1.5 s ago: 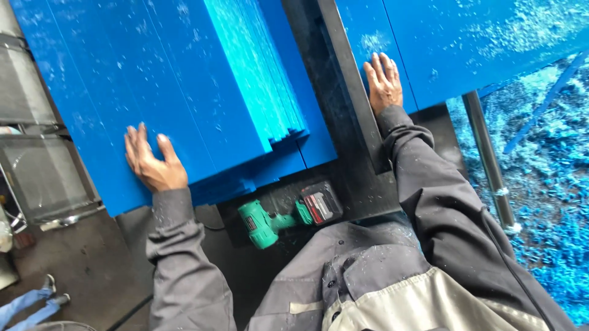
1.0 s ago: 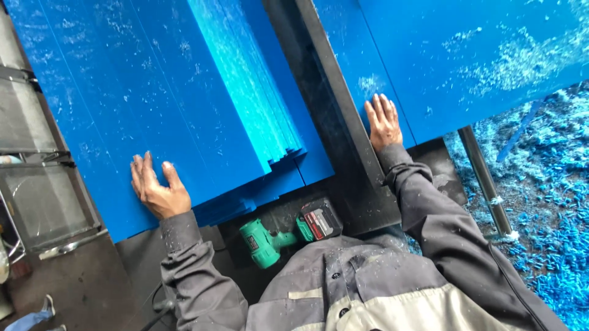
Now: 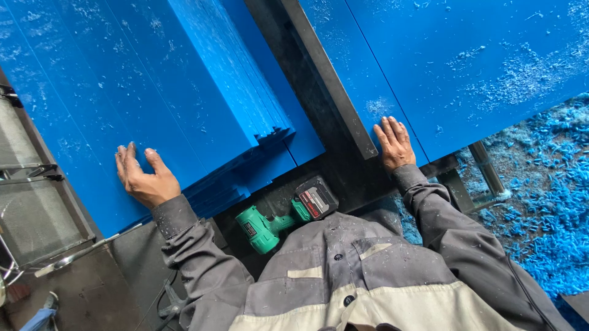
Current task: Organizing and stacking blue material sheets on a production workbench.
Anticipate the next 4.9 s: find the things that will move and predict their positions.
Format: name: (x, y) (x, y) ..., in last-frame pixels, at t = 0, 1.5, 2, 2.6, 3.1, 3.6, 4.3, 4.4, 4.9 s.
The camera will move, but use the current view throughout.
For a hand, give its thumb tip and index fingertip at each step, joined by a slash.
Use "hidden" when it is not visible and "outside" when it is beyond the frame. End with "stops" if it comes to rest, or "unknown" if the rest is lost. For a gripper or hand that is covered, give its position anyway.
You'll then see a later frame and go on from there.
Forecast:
long blue plastic strip: (359, 74) (403, 163) (397, 147) (140, 190) (51, 222) (42, 178) (48, 152) (39, 154) (43, 146)
left hand: (146, 150)/(132, 143) (423, 191)/(401, 187) (410, 225)/(401, 191) (208, 216)/(204, 202) (125, 265)/(109, 252) (49, 157)/(22, 143) (47, 128)/(45, 115) (41, 132)/(39, 114) (49, 135)/(56, 123)
right hand: (385, 137)/(374, 124) (462, 247)/(476, 250) (481, 253)/(498, 245) (238, 267)/(231, 220) (178, 291)/(134, 272) (130, 253)/(89, 236) (116, 225)/(77, 208) (111, 226)/(73, 211) (114, 224)/(78, 210)

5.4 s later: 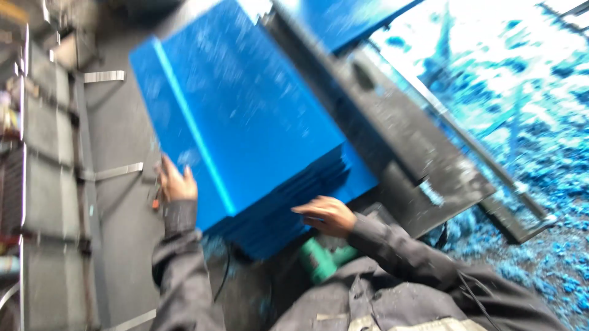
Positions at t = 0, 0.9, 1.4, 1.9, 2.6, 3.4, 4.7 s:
long blue plastic strip: (177, 133) (192, 142) stops
left hand: (187, 168)/(163, 155) (264, 150)/(254, 144) (270, 148)/(259, 141) (275, 145)/(264, 138) stops
right hand: (305, 220)/(294, 210) (438, 212)/(444, 196) (432, 231)/(434, 209) (436, 232)/(436, 209) stops

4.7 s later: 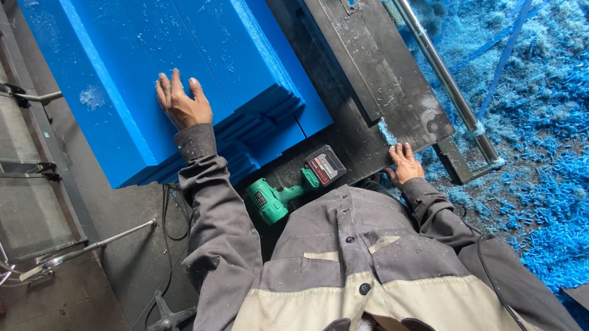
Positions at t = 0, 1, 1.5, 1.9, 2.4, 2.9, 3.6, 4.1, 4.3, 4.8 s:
left hand: (191, 81)/(174, 69) (192, 83)/(176, 73) (190, 82)/(175, 72) (193, 83)/(177, 72) (196, 82)/(180, 70) (199, 83)/(183, 71) (201, 82)/(184, 69) (209, 80)/(195, 66) (219, 79)/(205, 65) (207, 81)/(193, 73)
right hand: (387, 170)/(391, 147) (387, 170)/(391, 147) (386, 171)/(391, 147) (387, 171)/(392, 147) (388, 170)/(393, 147) (389, 170)/(392, 147) (398, 172)/(392, 148) (400, 169)/(399, 155) (401, 164)/(403, 154) (415, 127)/(415, 122)

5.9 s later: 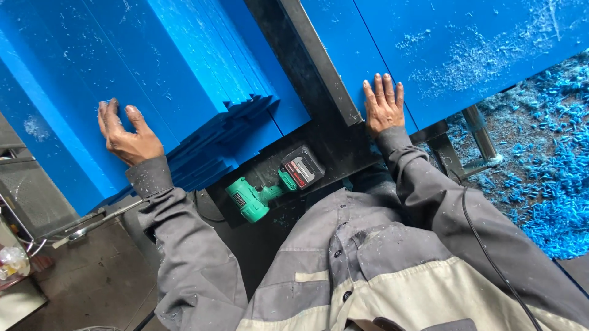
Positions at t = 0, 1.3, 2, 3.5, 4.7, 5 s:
long blue plastic strip: (350, 51) (381, 115) (408, 170) (74, 158) (84, 81) (84, 81)
left hand: (129, 106)/(118, 101) (395, 176)/(384, 173) (422, 187)/(419, 171) (46, 152)/(39, 125) (59, 139)/(14, 134) (82, 132)/(51, 114)
right hand: (366, 101)/(366, 80) (404, 210)/(436, 173) (459, 263)/(487, 239) (173, 212)/(117, 192) (201, 199)/(178, 191) (317, 165)/(315, 157)

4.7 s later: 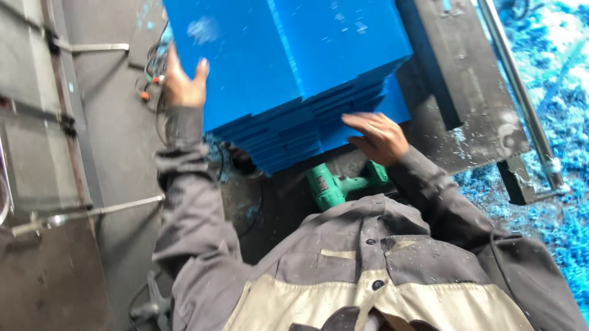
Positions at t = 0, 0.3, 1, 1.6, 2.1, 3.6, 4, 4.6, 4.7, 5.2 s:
left hand: (203, 64)/(169, 42) (262, 46)/(245, 21) (368, 16)/(338, 7) (358, 12)/(337, 5) (354, 11)/(333, 4) unknown
right hand: (351, 141)/(345, 120) (440, 146)/(442, 136) (467, 128)/(475, 111) (461, 128)/(468, 112) (465, 130)/(464, 111) (466, 134)/(464, 112) stops

